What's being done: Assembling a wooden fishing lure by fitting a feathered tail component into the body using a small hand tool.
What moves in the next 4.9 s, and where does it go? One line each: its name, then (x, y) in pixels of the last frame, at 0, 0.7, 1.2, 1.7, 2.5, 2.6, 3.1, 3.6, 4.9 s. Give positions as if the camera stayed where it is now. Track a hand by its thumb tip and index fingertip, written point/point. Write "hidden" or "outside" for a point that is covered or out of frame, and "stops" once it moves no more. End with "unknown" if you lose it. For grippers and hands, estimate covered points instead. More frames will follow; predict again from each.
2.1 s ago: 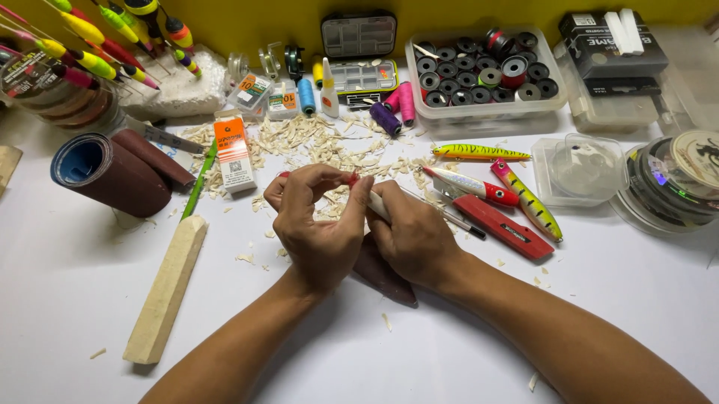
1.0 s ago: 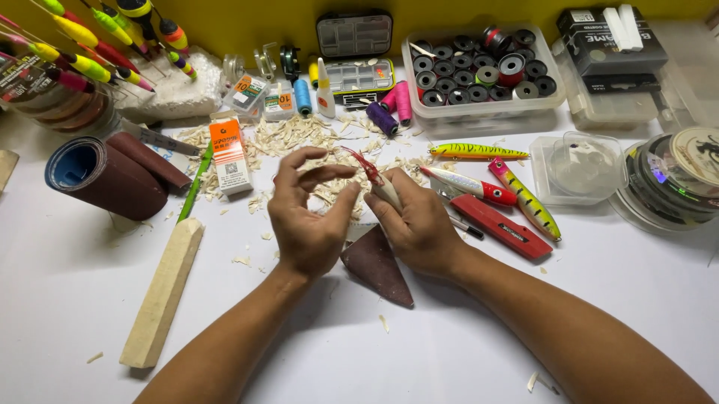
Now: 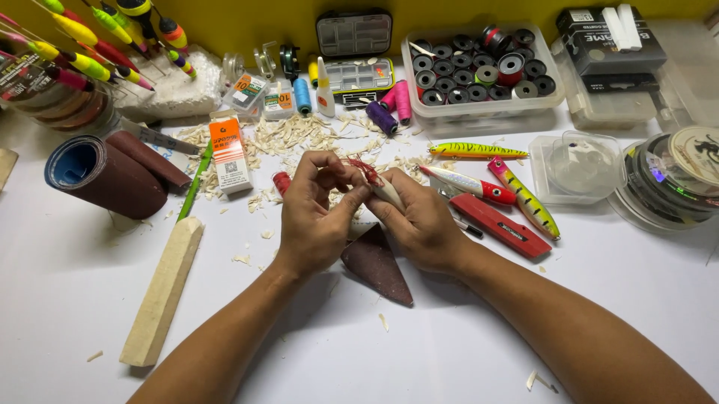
left hand: (365, 186)/(347, 171) (356, 178)/(337, 168) stops
right hand: (374, 199)/(370, 195) (373, 188)/(378, 177) (370, 188)/(381, 178) (374, 171)/(371, 190) (373, 180)/(370, 179) (375, 176)/(370, 182) (373, 183)/(371, 184) (373, 185)/(374, 188) (368, 199)/(379, 179)

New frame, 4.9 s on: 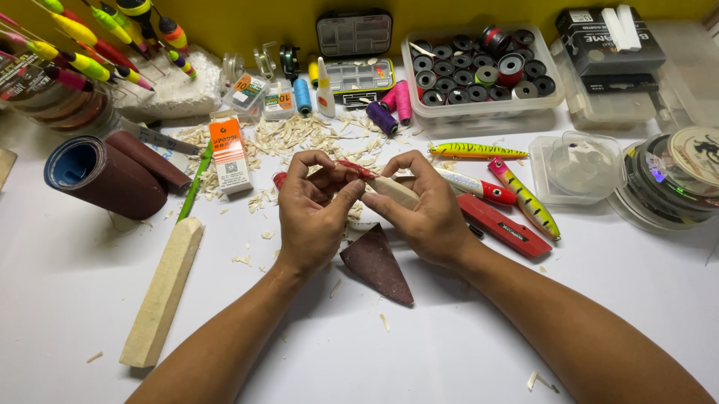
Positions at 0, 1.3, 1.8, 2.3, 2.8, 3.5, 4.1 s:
wooden lure body with red tail: (390, 190) (389, 189) (373, 182) (388, 187) (377, 184) (377, 184) (385, 185)
right hand: (369, 199)/(380, 179) (364, 206)/(376, 177) (381, 174)/(366, 191) (367, 188)/(380, 179) (392, 173)/(377, 178) (389, 169)/(371, 186) (374, 181)/(371, 182)

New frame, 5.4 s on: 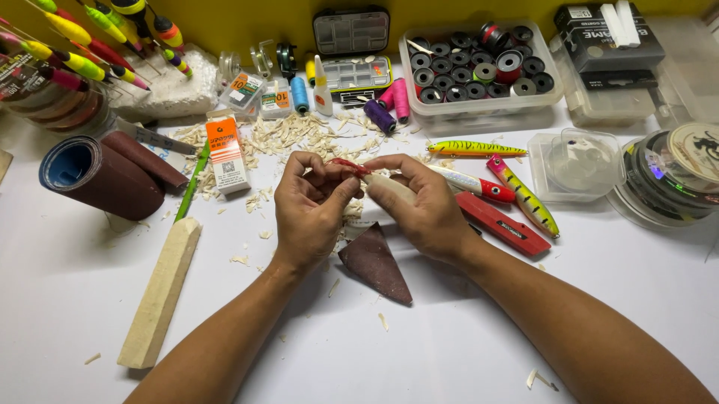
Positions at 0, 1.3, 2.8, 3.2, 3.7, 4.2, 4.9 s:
left hand: (356, 178)/(325, 171) (356, 178)/(325, 172) (357, 178)/(326, 172) (358, 180)/(328, 175) (372, 187)/(342, 182) (347, 183)/(336, 174) (330, 178)/(334, 178)
right hand: (375, 179)/(372, 188) (373, 185)/(372, 185) (372, 178)/(373, 180) (357, 192)/(358, 180) (357, 185)/(364, 181) (367, 183)/(373, 187) (366, 191)/(367, 192)

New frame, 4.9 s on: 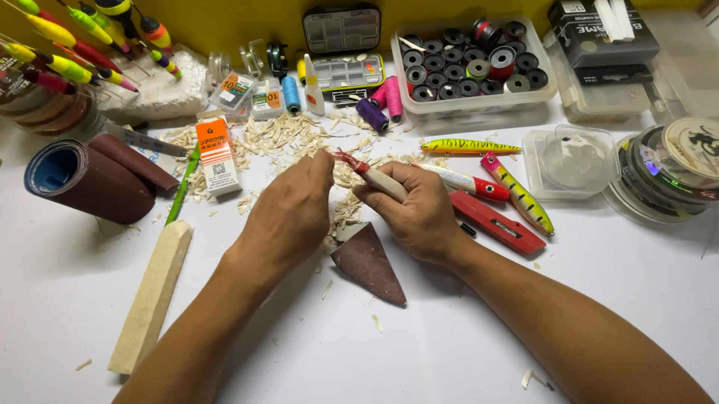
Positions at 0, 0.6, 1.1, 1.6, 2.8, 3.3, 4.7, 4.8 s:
red thread spool: hidden hidden (342, 192) (297, 250) (342, 183) (317, 223) hidden hidden
left hand: (321, 179)/(326, 178) (324, 224)/(331, 227) (354, 204)/(364, 206) (300, 277)/(311, 288) (352, 202)/(365, 206) (326, 227)/(332, 184) (354, 207)/(351, 206) (353, 203)/(349, 205)

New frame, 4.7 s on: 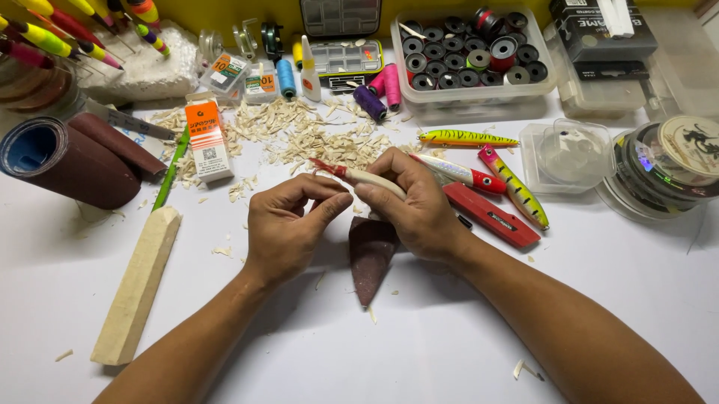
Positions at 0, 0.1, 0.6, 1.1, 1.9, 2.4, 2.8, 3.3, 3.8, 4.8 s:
wooden lure body with red tail: (370, 181) (371, 177) (371, 183) (370, 188) (371, 194) (356, 188) (370, 197) (360, 190) (359, 183) (368, 196)
right hand: (360, 188)/(363, 181) (360, 179)/(356, 179) (353, 188)/(359, 168) (353, 195)/(352, 168) (353, 197)/(355, 174) (361, 175)/(345, 181) (354, 213)/(361, 187) (374, 178)/(352, 179) (365, 178)/(351, 190) (352, 211)/(360, 186)

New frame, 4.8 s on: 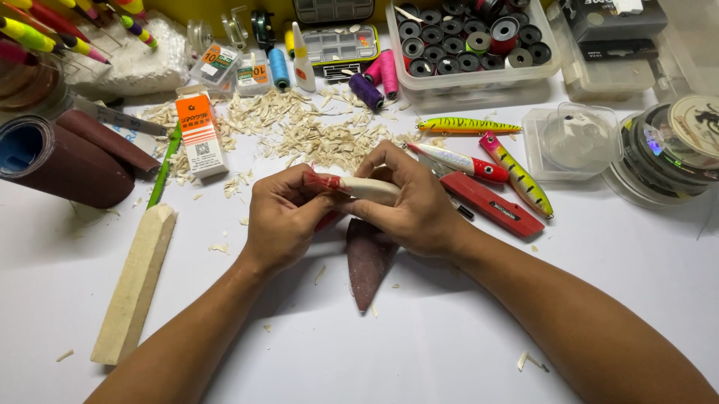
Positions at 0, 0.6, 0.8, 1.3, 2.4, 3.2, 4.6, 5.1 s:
wooden lure body with red tail: (365, 189) (353, 183) (367, 188) (364, 180) (354, 183) (355, 181) (356, 177) (363, 185)
right hand: (349, 204)/(356, 179) (365, 168)/(361, 196) (341, 206)/(352, 170) (352, 185)/(344, 176) (363, 167)/(350, 179) (366, 161)/(345, 162) (352, 179)/(345, 166) (344, 198)/(344, 168)

